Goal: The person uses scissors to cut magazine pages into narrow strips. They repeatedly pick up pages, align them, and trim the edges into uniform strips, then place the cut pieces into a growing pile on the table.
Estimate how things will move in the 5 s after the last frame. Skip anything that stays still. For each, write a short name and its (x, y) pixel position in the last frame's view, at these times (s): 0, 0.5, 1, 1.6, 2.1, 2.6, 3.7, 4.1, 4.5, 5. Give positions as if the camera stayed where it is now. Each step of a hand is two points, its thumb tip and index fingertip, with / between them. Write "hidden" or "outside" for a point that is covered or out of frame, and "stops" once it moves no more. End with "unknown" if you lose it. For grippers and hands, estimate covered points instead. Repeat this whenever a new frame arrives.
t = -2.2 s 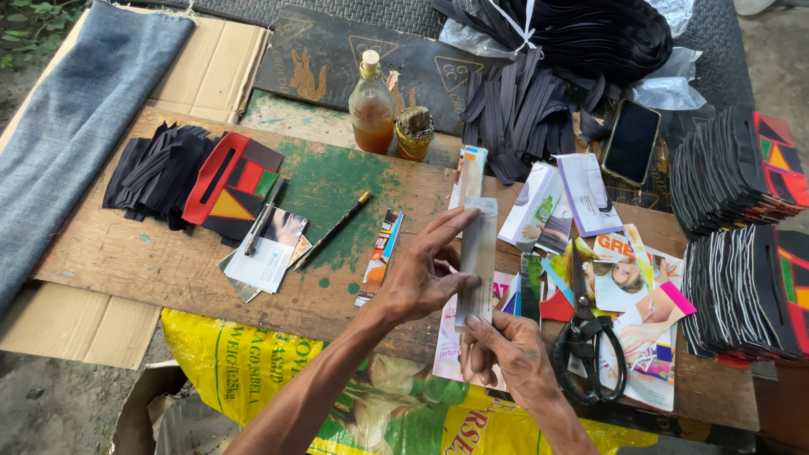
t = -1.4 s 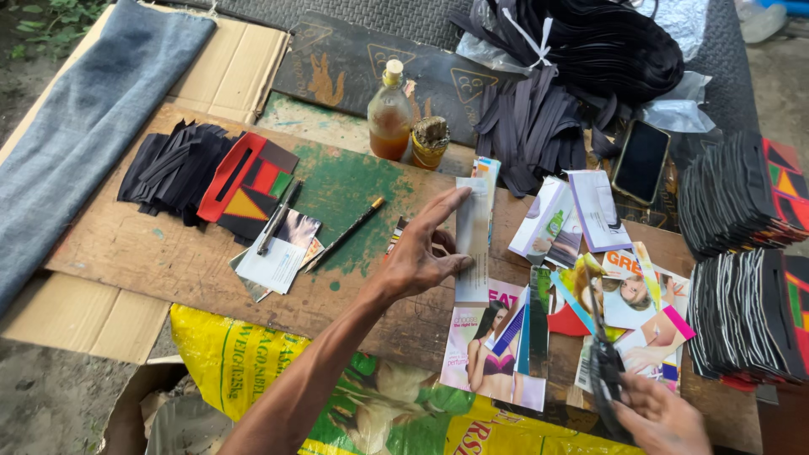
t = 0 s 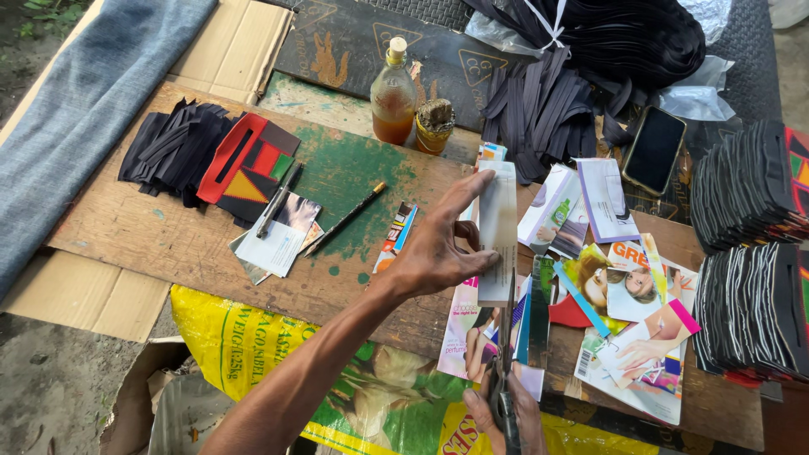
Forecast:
right hand: (468, 393)/(482, 387) (471, 390)/(482, 390) (472, 391)/(484, 392) (472, 390)/(484, 398) (473, 393)/(484, 396) (475, 392)/(485, 393) (476, 393)/(485, 401) (476, 394)/(486, 405) stops

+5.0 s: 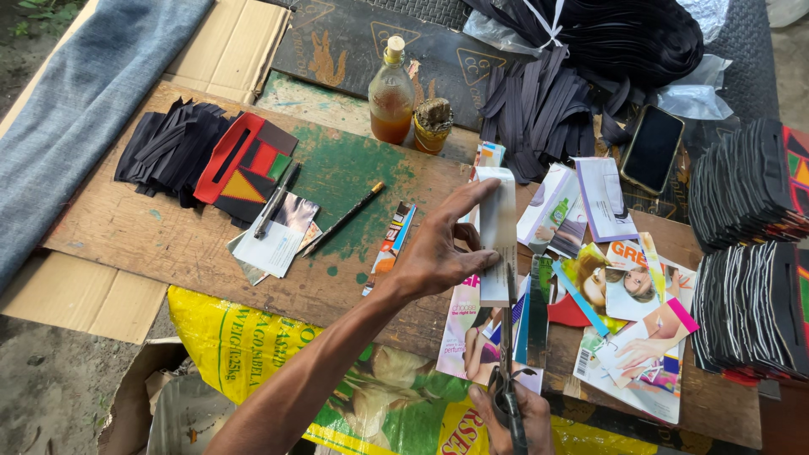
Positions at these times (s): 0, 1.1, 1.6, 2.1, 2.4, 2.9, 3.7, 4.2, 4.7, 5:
black-handled scissors: (507, 361) (515, 360) (517, 361) (520, 365) (523, 368) (526, 369) (529, 374) (526, 376) stops
white paper strip with template: (497, 236) (509, 269) (509, 270) (514, 285) (516, 298) (516, 299) (519, 321) (515, 326) stops
left hand: (493, 258)/(498, 179) (507, 295)/(512, 208) (507, 296)/(512, 208) (512, 311)/(518, 221) (512, 323)/(521, 238) (515, 323)/(524, 236) (516, 346)/(526, 256) (512, 352)/(523, 263) stops
right hand: (474, 391)/(488, 409) (483, 388)/(489, 404) (483, 389)/(486, 400) (485, 383)/(489, 399) (487, 384)/(488, 389) (488, 384)/(486, 390) stops

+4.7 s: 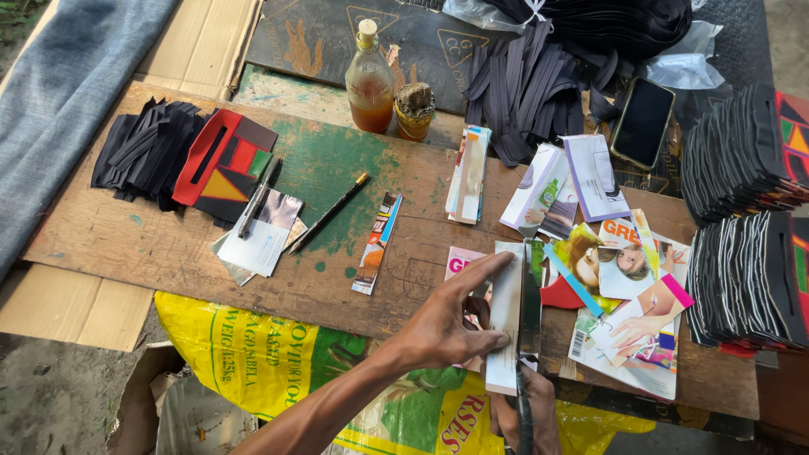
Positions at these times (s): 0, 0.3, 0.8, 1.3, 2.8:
black-handled scissors: (520, 364) (517, 362) (513, 357) (572, 320) (576, 326)
white paper strip with template: (506, 317) (502, 316) (499, 319) (460, 182) (476, 173)
folded magazine page with green bottle picture: (533, 190) (533, 190) (533, 190) (533, 190) (568, 166)
left hand: (504, 343)/(510, 253) (503, 340)/(507, 252) (496, 343)/(504, 258) (460, 196)/(458, 132) (530, 202)/(523, 189)
right hand: (488, 381)/(485, 374) (485, 382)/(483, 378) (488, 382)/(487, 380) (557, 350)/(599, 323) (537, 216)/(561, 196)

